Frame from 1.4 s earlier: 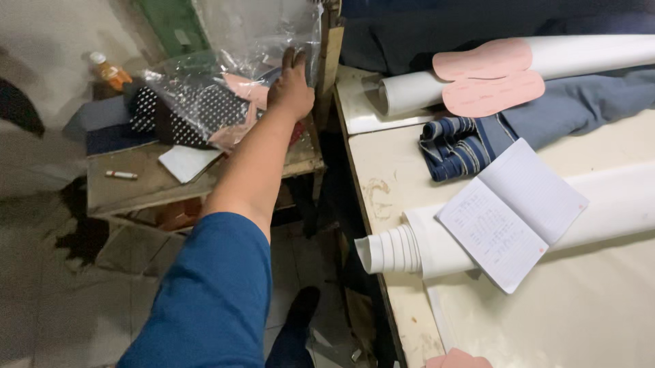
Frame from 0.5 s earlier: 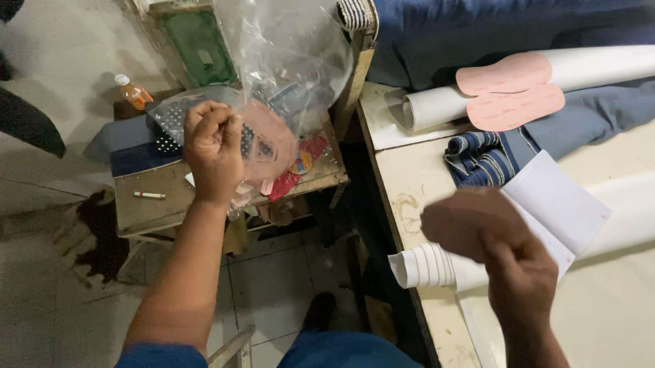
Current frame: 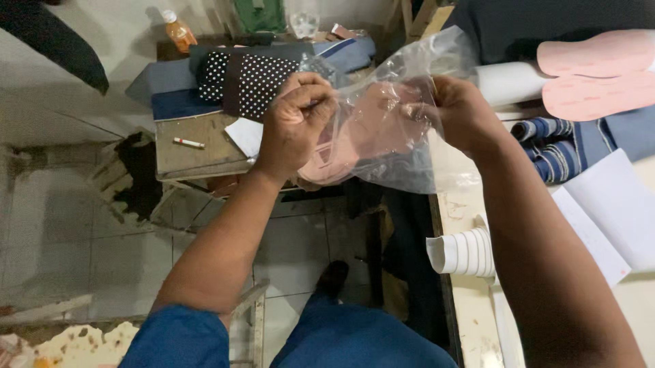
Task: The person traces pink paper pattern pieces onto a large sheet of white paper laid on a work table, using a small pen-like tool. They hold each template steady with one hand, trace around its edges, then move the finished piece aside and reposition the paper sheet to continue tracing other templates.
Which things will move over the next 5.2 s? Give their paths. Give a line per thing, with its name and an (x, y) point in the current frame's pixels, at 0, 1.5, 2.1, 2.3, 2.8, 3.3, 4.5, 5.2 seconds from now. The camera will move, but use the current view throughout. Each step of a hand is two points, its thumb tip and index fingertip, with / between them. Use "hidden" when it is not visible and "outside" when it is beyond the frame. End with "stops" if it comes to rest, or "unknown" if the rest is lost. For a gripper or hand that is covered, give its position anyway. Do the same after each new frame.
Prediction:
clear plastic bag of pink pattern pieces: (374, 128) (382, 155) hidden hidden hidden hidden hidden hidden
large roll of white sheet material: (624, 225) (624, 225) (624, 225) (624, 225) (624, 225) (624, 225) outside outside
left hand: (330, 104)/(329, 98) (466, 277)/(472, 267) outside outside outside outside outside outside
right hand: (408, 107)/(408, 102) outside outside outside outside outside outside outside

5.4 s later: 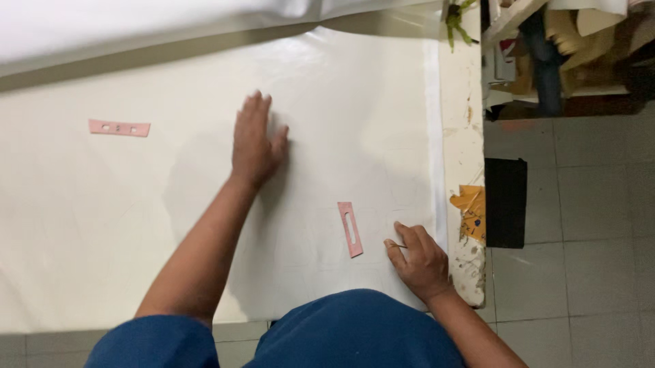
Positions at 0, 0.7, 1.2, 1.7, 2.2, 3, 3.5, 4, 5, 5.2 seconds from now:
pink template with long slot: (350, 229) (395, 200) (382, 182) (377, 170) stops
thin gold tracing pen: (399, 245) (396, 217) (395, 198) (403, 193) (410, 207) (406, 211) hidden hidden (408, 153) (403, 151)
left hand: (288, 129)/(270, 93) (305, 225)/(296, 194) (310, 174)/(315, 156) (197, 200)/(196, 188) (367, 196)/(369, 165) (371, 196)/(372, 166) (370, 196)/(370, 166) (369, 194)/(371, 166) (372, 190)/(377, 169) (371, 190)/(377, 170)
right hand: (386, 244)/(394, 223) (395, 218)/(406, 210) (386, 203)/(388, 183) (390, 193)/(390, 172) (399, 204)/(399, 194) (395, 207)/(395, 192) (388, 213)/(383, 192) (390, 212)/(384, 193) (411, 157)/(406, 149) (404, 154)/(399, 146)

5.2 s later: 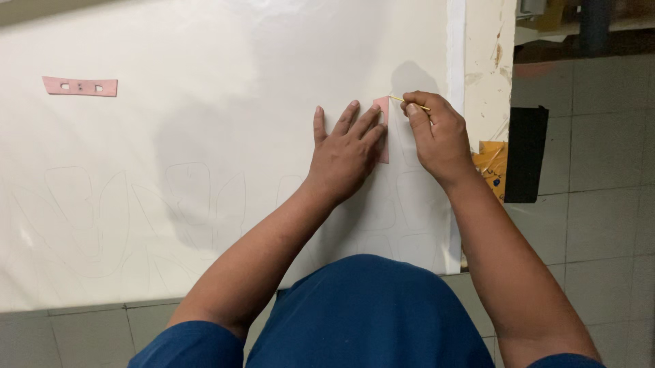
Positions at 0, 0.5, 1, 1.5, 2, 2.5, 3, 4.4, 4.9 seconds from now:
thin gold tracing pen: (411, 103) (406, 159) (404, 169) (395, 167) (393, 124) (394, 115) (397, 101) (399, 119) (404, 135)
left hand: (374, 150)/(380, 127) (373, 149)/(379, 127) (373, 149)/(376, 135) (374, 165)/(374, 136) (382, 159)/(376, 109) (384, 162)/(379, 124) (383, 161)/(378, 125) (381, 161)/(374, 129) (378, 160)/(382, 129)
right hand: (413, 106)/(407, 97) (405, 160)/(402, 156) (404, 174)/(400, 168) (392, 170)/(389, 162) (393, 127)/(389, 120) (394, 115)/(393, 112) (394, 101)/(392, 98) (398, 122)/(398, 117) (422, 124)/(414, 128)

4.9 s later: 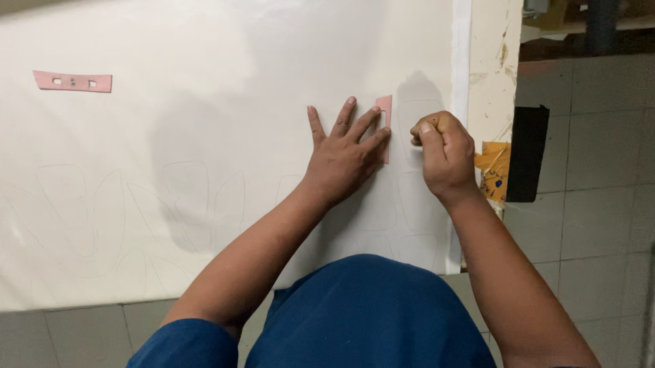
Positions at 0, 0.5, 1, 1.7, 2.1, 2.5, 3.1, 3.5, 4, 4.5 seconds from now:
pink template with long slot: (384, 129) (363, 130) (362, 131) (362, 130) (365, 129) (366, 129) (369, 126) stops
thin gold tracing pen: (405, 137) (408, 151) (408, 153) (395, 117) (386, 92) (389, 91) (393, 161) (390, 166) (381, 164) (380, 143)
left hand: (378, 162)/(383, 130) (359, 163)/(357, 126) (357, 163)/(356, 126) (358, 162)/(356, 126) (359, 160)/(359, 125) (361, 159)/(360, 124) (364, 156)/(361, 124) (361, 143)/(363, 124) (362, 144)/(363, 124) (371, 158)/(365, 108)
right hand: (423, 126)/(415, 130) (407, 154)/(403, 146) (405, 156)/(404, 146) (412, 134)/(404, 129) (384, 90)/(378, 90) (386, 89)/(385, 88) (390, 160)/(387, 157) (386, 169)/(383, 165) (379, 163)/(377, 159) (377, 141)/(377, 139)

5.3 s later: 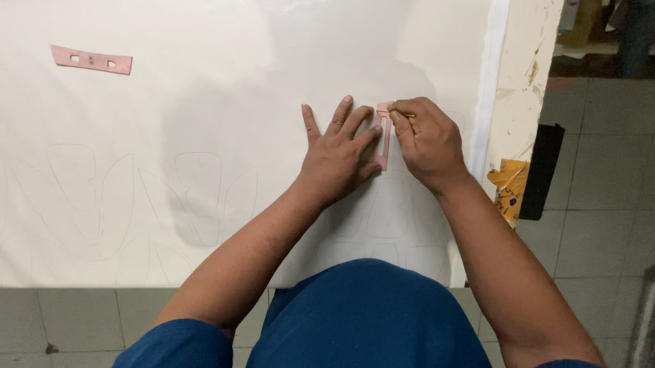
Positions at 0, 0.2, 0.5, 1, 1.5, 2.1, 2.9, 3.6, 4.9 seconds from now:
pink template with long slot: (383, 136) (384, 137) (383, 136) (385, 135) (384, 135) (379, 136) (362, 135) stops
thin gold tracing pen: (397, 113) (399, 109) (405, 121) (396, 157) (404, 119) hidden hidden hidden (428, 124)
left hand: (377, 170)/(376, 129) (378, 171)/(378, 126) (376, 170)/(376, 128) (380, 165)/(377, 127) (376, 170)/(376, 127) (362, 167)/(371, 126) (351, 164)/(357, 122) stops
right hand: (397, 113)/(394, 110) (400, 109)/(397, 106) (403, 121)/(403, 119) (393, 157)/(392, 154) (404, 120)/(402, 117) (391, 165)/(388, 141) (384, 167)/(367, 141) (384, 169)/(368, 143) (428, 108)/(419, 104)

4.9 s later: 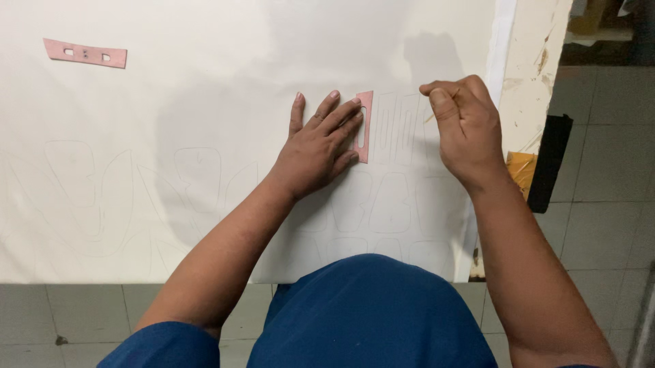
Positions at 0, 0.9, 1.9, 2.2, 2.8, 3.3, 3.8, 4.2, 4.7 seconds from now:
thin gold tracing pen: (432, 116) (394, 90) (375, 165) (373, 165) (375, 146) (388, 105) (379, 91) (390, 105) (380, 156)
left hand: (353, 156)/(359, 117) (359, 157)/(360, 114) (359, 140)/(360, 126) (359, 141)/(359, 127) (366, 160)/(363, 105) (361, 163)/(362, 121) (362, 162)/(360, 124) (360, 163)/(358, 125) (364, 159)/(357, 127)
right hand: (432, 99)/(422, 95) (390, 90)/(390, 87) (372, 170)/(370, 164) (369, 168)/(366, 160) (371, 143)/(370, 142) (388, 106)/(386, 103) (376, 91)/(376, 90) (388, 101)/(386, 99) (374, 156)/(375, 152)

